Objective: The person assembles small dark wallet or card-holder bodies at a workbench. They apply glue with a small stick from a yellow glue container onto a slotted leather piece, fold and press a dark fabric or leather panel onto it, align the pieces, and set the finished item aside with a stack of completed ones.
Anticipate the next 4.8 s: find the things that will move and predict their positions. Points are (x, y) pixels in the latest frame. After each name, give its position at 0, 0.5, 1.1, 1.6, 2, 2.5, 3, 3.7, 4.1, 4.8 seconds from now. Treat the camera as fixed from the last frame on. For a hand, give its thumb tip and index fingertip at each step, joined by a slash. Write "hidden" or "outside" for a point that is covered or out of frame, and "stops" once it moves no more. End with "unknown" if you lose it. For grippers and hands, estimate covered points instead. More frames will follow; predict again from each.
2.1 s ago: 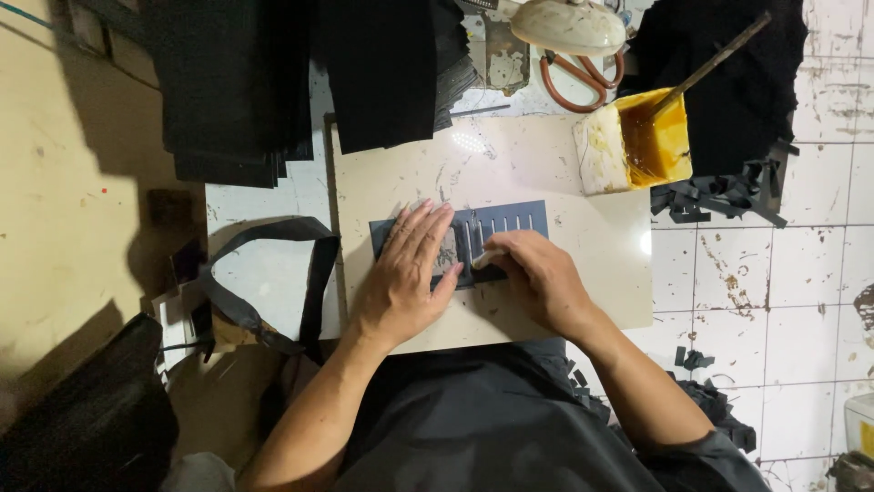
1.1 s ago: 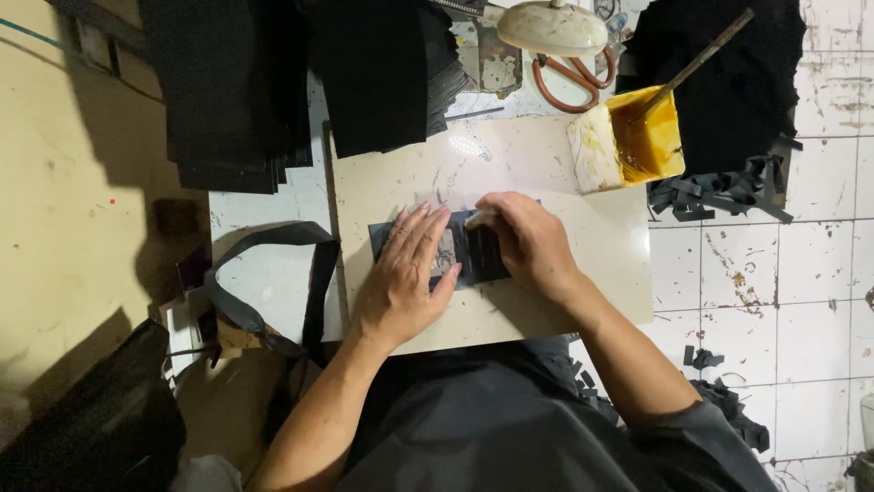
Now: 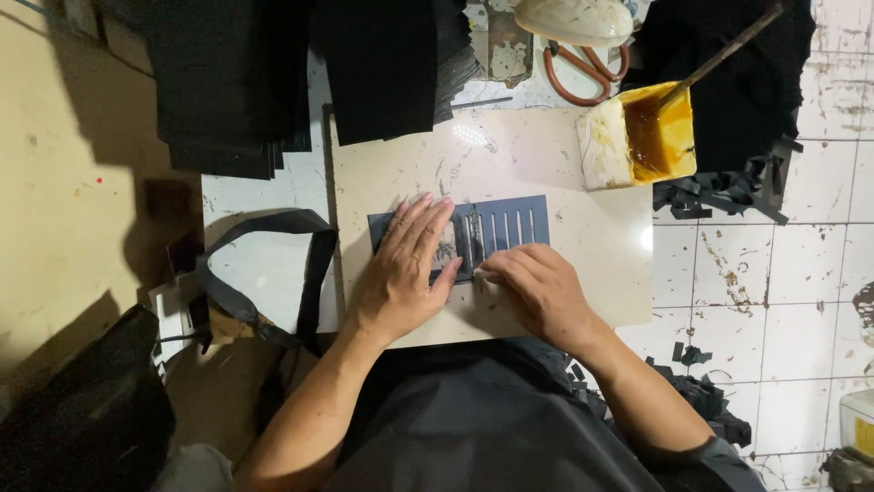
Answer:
small white glue applicator stick: (488, 273) (482, 207) (482, 250) (485, 273) (482, 252) (481, 284) (484, 282) (655, 167) (663, 174) (544, 229)
slotted blue-gray leather piece with window: (459, 243) (457, 244) (458, 245) (457, 245) (455, 245) (455, 247) (453, 251) (467, 243) (478, 229) (480, 234)
left hand: (459, 259)/(454, 204) (453, 262)/(452, 206) (452, 260)/(450, 204) (453, 260)/(450, 203) (451, 261)/(449, 201) (450, 262)/(452, 200) (450, 265)/(453, 204) (455, 251)/(444, 205) (452, 197)/(442, 184) (445, 196)/(433, 167)
right hand: (491, 272)/(480, 263) (486, 201)/(478, 193) (495, 247)/(478, 239) (487, 272)/(477, 263) (485, 251)/(476, 243) (480, 281)/(473, 274) (484, 279)/(477, 273) (655, 165)/(661, 153) (662, 170)/(662, 158) (548, 228)/(542, 213)

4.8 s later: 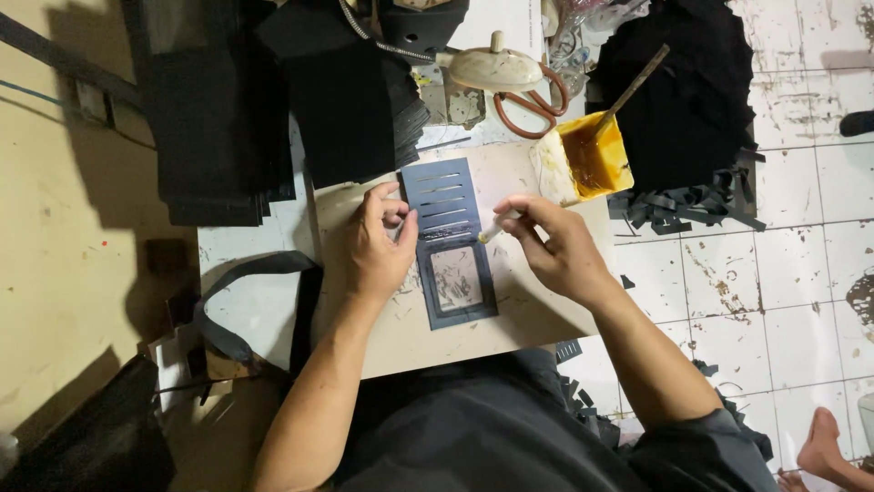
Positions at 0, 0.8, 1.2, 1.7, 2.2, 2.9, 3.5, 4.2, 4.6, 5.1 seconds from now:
small white glue applicator stick: (497, 225) (493, 238) (499, 277) (513, 286) (426, 236) (421, 272) (529, 265) (492, 243) (511, 235) (492, 267)
slotted blue-gray leather piece with window: (448, 242) (447, 239) (447, 237) (447, 234) (457, 233) (457, 225) (427, 230) (403, 275) stops
left hand: (413, 213)/(398, 187) (411, 213)/(399, 188) (410, 212)/(397, 187) (407, 210)/(393, 186) (414, 213)/(398, 186) (412, 205)/(395, 178) (382, 233)/(377, 221) (374, 312)/(350, 292) stops
right hand: (501, 224)/(493, 212) (493, 234)/(487, 226) (517, 288)/(496, 260) (517, 284)/(502, 276) (434, 241)/(418, 220) (421, 269)/(416, 263) (535, 264)/(528, 253) (490, 244)/(487, 230) (510, 233)/(508, 221) (493, 270)/(486, 256)

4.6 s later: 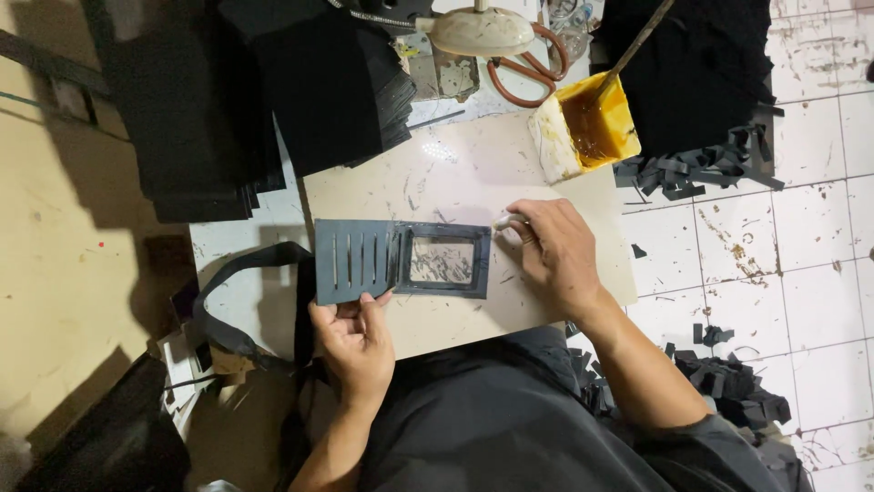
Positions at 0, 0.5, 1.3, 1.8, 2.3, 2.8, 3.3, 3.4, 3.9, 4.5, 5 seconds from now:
small white glue applicator stick: (508, 221) (489, 256) (480, 270) (477, 276) (524, 272) (519, 177) (521, 151) (517, 152) (493, 134) stops
slotted blue-gray leather piece with window: (402, 258) (401, 262) (399, 257) (400, 260) (393, 250) (448, 238) (456, 236) stops
black fabric panel: (314, 82) (314, 82) (314, 82) (314, 82) (314, 82) (314, 82) (352, 71) (348, 76) (503, 298) (462, 276) (465, 266)
left hand: (367, 301)/(342, 285) (370, 301)/(344, 289) (365, 303)/(342, 293) (367, 299)/(342, 293) (352, 288)/(337, 288) (401, 207)/(408, 199) (390, 175)/(374, 173) (350, 162)/(356, 174) (409, 293)/(392, 269) (442, 286)/(440, 298) (444, 280)/(433, 296)
right hand: (508, 218)/(505, 206) (491, 257)/(483, 243) (481, 270)/(475, 263) (476, 274)/(474, 273) (539, 266)/(528, 259) (542, 188)/(524, 182) (515, 192)/(511, 155) (505, 201)/(507, 161) (523, 293)/(518, 278) (492, 262)/(499, 267) (482, 247)/(500, 257)

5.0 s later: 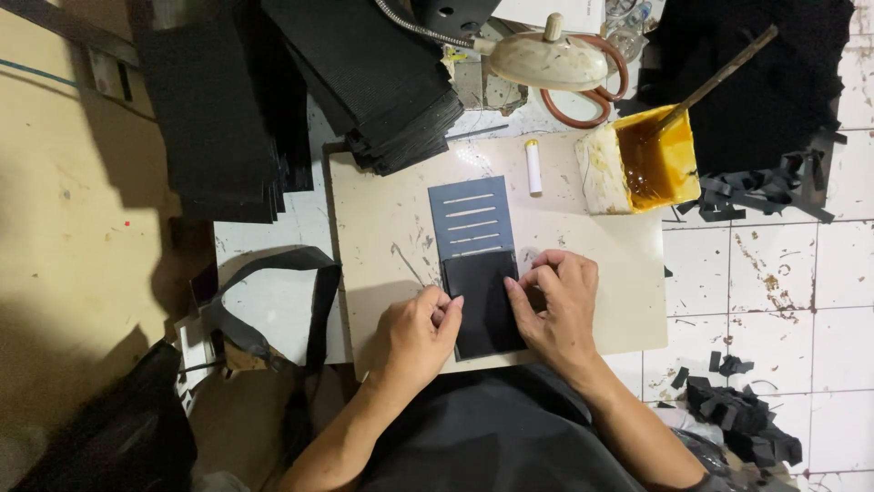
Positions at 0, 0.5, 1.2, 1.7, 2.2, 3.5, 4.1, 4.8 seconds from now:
slotted blue-gray leather piece with window: (477, 254) (477, 254) (477, 254) (477, 254) (477, 254) (477, 254) (477, 254) (479, 282)
black fabric panel: (483, 303) (480, 302) (485, 318) (492, 310) (488, 323) (488, 323) (488, 323) (492, 339)
left hand: (459, 304)/(446, 319) (455, 303)/(442, 316) (456, 297)/(461, 276) (435, 281)/(451, 254) (509, 332)/(504, 276) (379, 277)/(372, 238) (435, 266)/(409, 220) (502, 287)/(488, 220)
right hand: (503, 277)/(520, 290) (500, 278)/(510, 270) (462, 257)/(507, 196) (456, 265)/(495, 186) (499, 253)/(536, 188) (400, 274)/(410, 192) (649, 247)/(566, 195) (512, 321)/(563, 265)

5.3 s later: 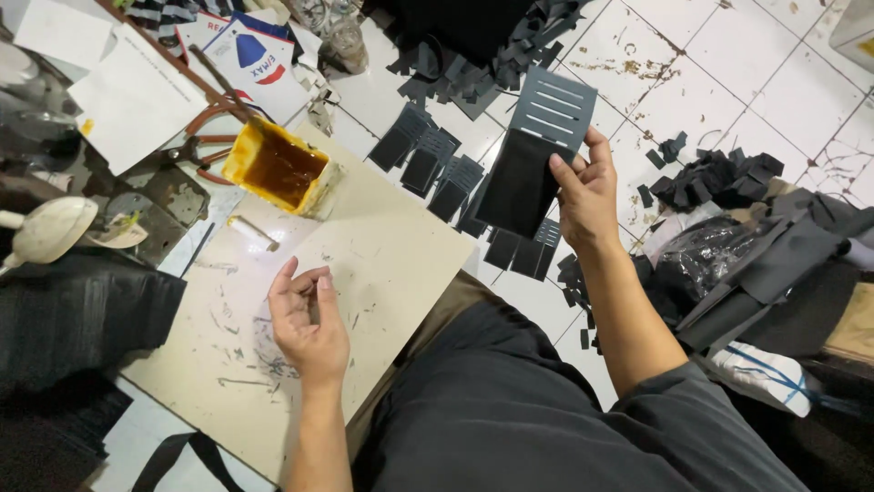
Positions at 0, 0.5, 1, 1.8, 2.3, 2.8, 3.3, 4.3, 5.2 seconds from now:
small white glue applicator stick: (253, 232) (253, 232) (253, 232) (286, 226) (266, 154) (275, 165) (288, 157) (250, 310) (268, 328)
slotted blue-gray leather piece with window: (538, 153) (513, 194) (471, 214) hidden hidden hidden hidden hidden hidden
black fabric panel: (522, 184) (503, 210) (467, 225) hidden hidden hidden hidden hidden hidden
slotted blue-gray leather piece with window: outside outside outside outside outside outside (238, 386) (208, 408) (204, 404)
left hand: (327, 280)/(293, 261) (326, 284)/(296, 266) (317, 287)/(317, 274) (41, 413)/(4, 433) (45, 377)/outside (154, 486)/(147, 470) (317, 339)/(266, 324) (285, 342)/(252, 333) (281, 341)/(250, 332)
right hand: (554, 157)/(575, 125) (540, 201)/(563, 201) (476, 175)/(468, 165) (308, 227)/(297, 224) (281, 143)/(264, 125) (284, 166)/(267, 158) (294, 137)/(277, 129) (263, 297)/(248, 297) (282, 312)/(263, 318)

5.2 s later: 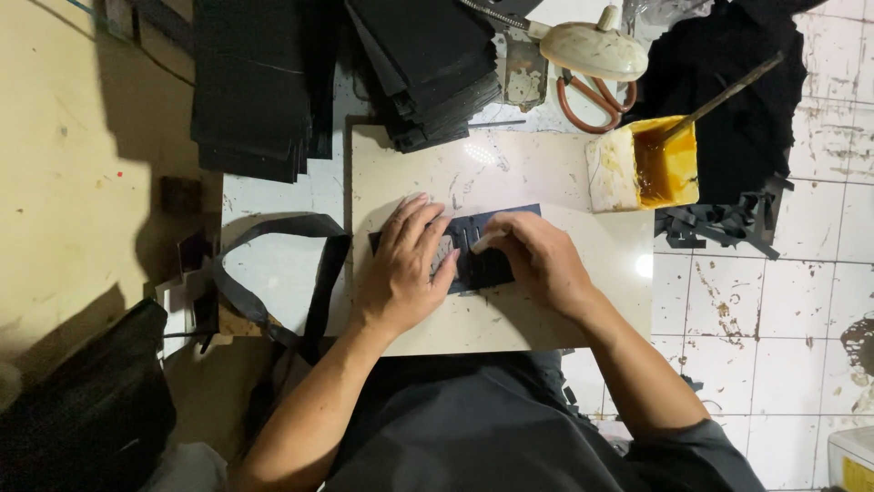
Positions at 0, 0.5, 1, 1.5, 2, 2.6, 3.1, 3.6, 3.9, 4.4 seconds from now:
small white glue applicator stick: (488, 239) (487, 242) (488, 263) (486, 246) (488, 285) (483, 238) (488, 276) (692, 196) (666, 179) (669, 230)
slotted blue-gray leather piece with window: (459, 254) (459, 254) (459, 255) (459, 256) (460, 254) (460, 255) (460, 254) (468, 262) (487, 250) (477, 247)
left hand: (457, 248)/(449, 216) (458, 248)/(448, 215) (457, 248)/(448, 216) (460, 249)/(449, 217) (459, 247)/(450, 214) (457, 249)/(450, 214) (458, 248)/(449, 214) (460, 258)/(461, 229) (465, 259)/(455, 221) (448, 209)/(438, 206)
right hand: (495, 236)/(484, 225) (497, 238)/(486, 227) (504, 257)/(486, 250) (493, 243)/(483, 237) (487, 282)/(480, 281) (491, 233)/(478, 222) (491, 273)/(481, 269) (700, 194)/(710, 185) (660, 176)/(665, 166) (678, 225)/(672, 212)

